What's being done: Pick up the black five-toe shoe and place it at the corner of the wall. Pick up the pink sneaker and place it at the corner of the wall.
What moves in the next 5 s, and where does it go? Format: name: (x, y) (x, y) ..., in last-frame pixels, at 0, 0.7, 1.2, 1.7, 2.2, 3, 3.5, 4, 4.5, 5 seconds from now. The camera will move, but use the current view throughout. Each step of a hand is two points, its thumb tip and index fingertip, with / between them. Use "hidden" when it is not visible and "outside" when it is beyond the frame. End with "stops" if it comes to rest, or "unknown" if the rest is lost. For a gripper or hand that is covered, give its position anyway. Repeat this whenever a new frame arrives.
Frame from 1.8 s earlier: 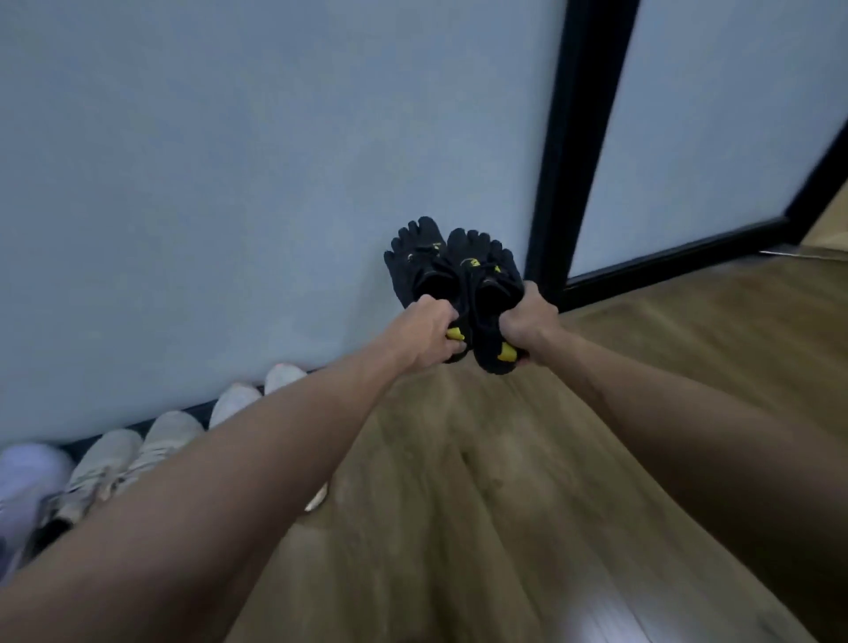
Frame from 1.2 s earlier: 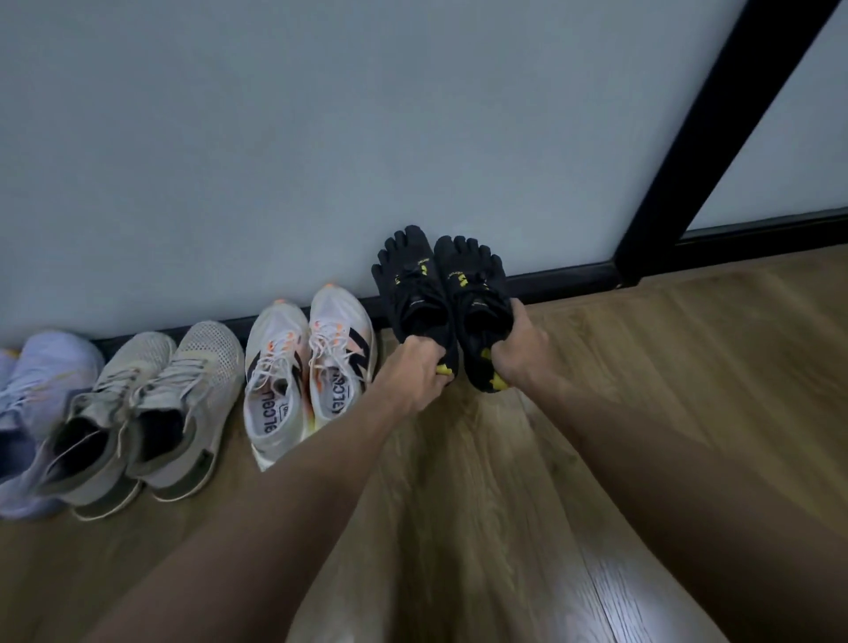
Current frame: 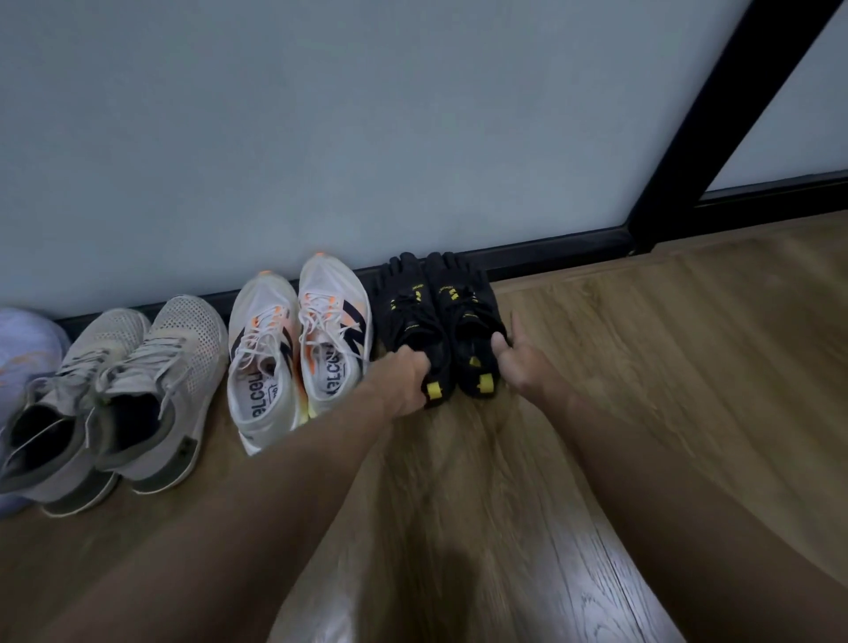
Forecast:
pink sneaker: hidden hidden outside outside outside outside outside outside outside (520, 535)
pink sneaker: hidden hidden outside outside outside outside outside outside outside (626, 625)
left hand: (418, 390)/(420, 372) (590, 273)/(601, 298) outside outside outside outside outside outside outside (568, 586)/(536, 558)
right hand: (495, 332)/(514, 308) (735, 304)/(704, 338) outside unknown

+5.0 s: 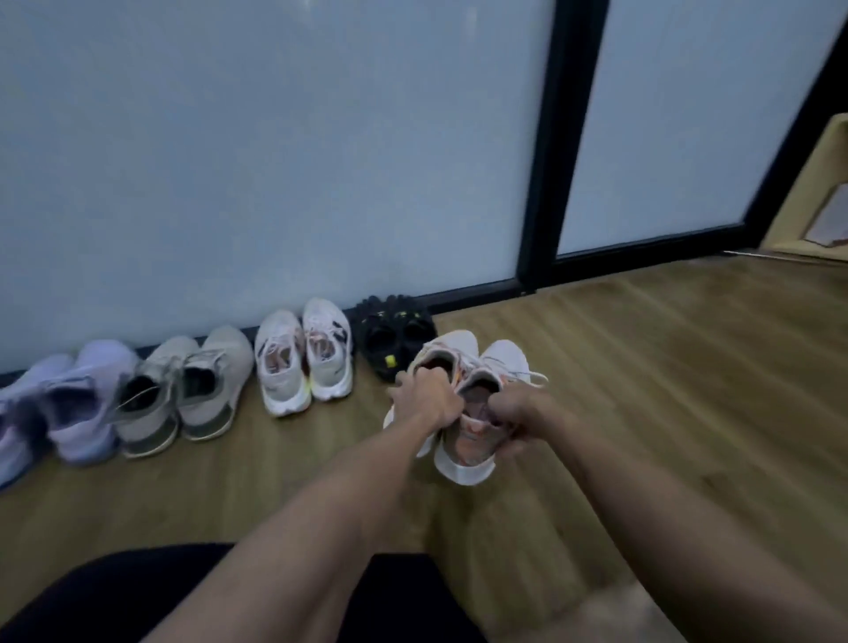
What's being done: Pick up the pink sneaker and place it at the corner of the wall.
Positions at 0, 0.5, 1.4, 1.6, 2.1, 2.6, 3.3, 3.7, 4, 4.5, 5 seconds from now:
pink sneaker: (432, 384) (306, 468) outside outside outside outside outside outside outside outside outside
pink sneaker: (482, 411) (365, 470) outside outside outside outside outside outside outside outside outside
left hand: (453, 396)/(442, 397) (333, 473)/(327, 485) outside outside outside outside outside outside outside outside (144, 441)/(135, 424)
right hand: (488, 423)/(494, 419) (376, 470)/(375, 463) outside outside outside outside outside outside outside (60, 456)/(98, 433) (179, 415)/(194, 410)

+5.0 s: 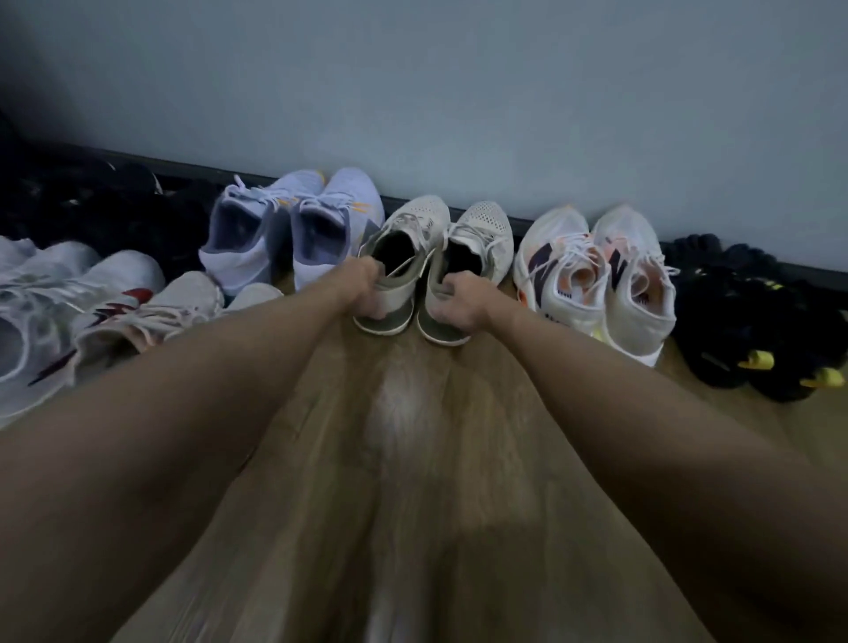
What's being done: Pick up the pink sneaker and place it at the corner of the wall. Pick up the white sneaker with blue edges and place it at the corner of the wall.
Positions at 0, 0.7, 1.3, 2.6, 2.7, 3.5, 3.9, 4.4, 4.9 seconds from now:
left hand: (380, 317)/(374, 290) (786, 175)/(732, 231) unknown
right hand: (430, 303)/(441, 302) outside/(739, 216) unknown

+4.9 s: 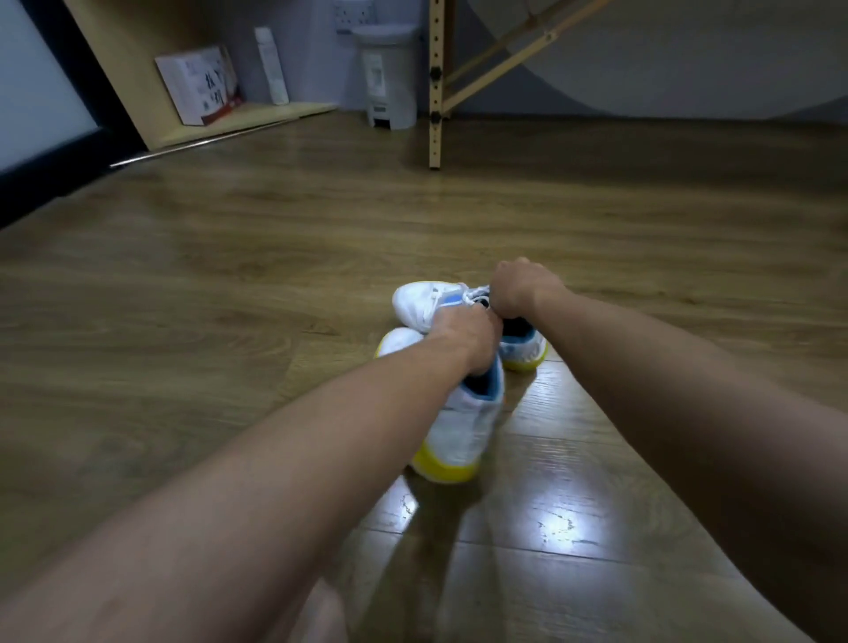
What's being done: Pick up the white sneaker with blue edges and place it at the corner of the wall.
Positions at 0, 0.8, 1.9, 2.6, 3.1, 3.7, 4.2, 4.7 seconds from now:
white sneaker with blue edges: (450, 404) (413, 372) hidden hidden hidden hidden hidden hidden
white sneaker with blue edges: (470, 316) (488, 373) hidden hidden hidden hidden hidden hidden
left hand: (484, 334)/(487, 315) (381, 342)/(378, 360) unknown
right hand: (498, 291)/(503, 281) (511, 369)/(509, 371) unknown

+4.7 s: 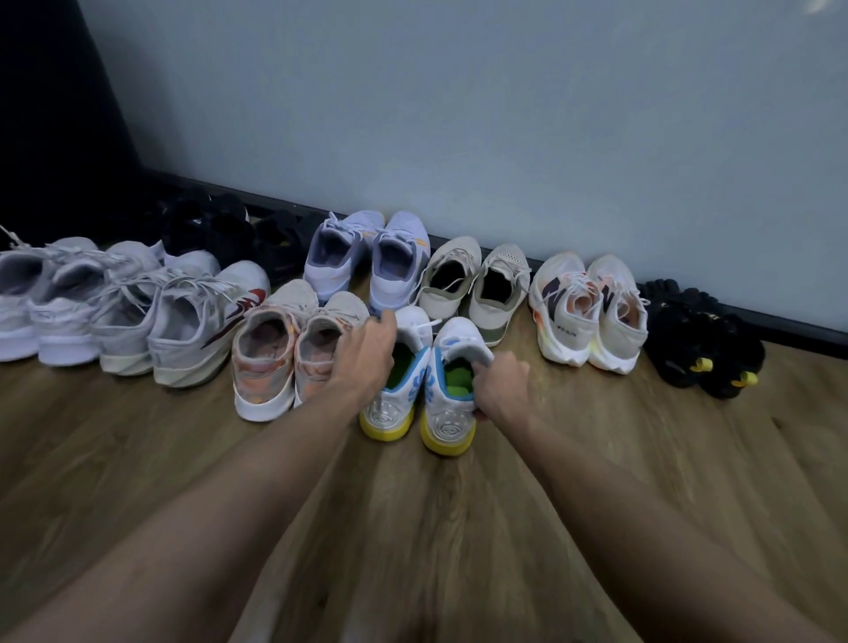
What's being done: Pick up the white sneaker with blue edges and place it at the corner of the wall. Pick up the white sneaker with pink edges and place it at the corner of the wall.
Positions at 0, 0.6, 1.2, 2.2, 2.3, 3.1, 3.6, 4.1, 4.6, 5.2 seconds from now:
left hand: (371, 347)/(383, 329) (465, 264)/(446, 282) outside unknown
right hand: (477, 365)/(485, 378) (516, 300)/(502, 308) outside unknown

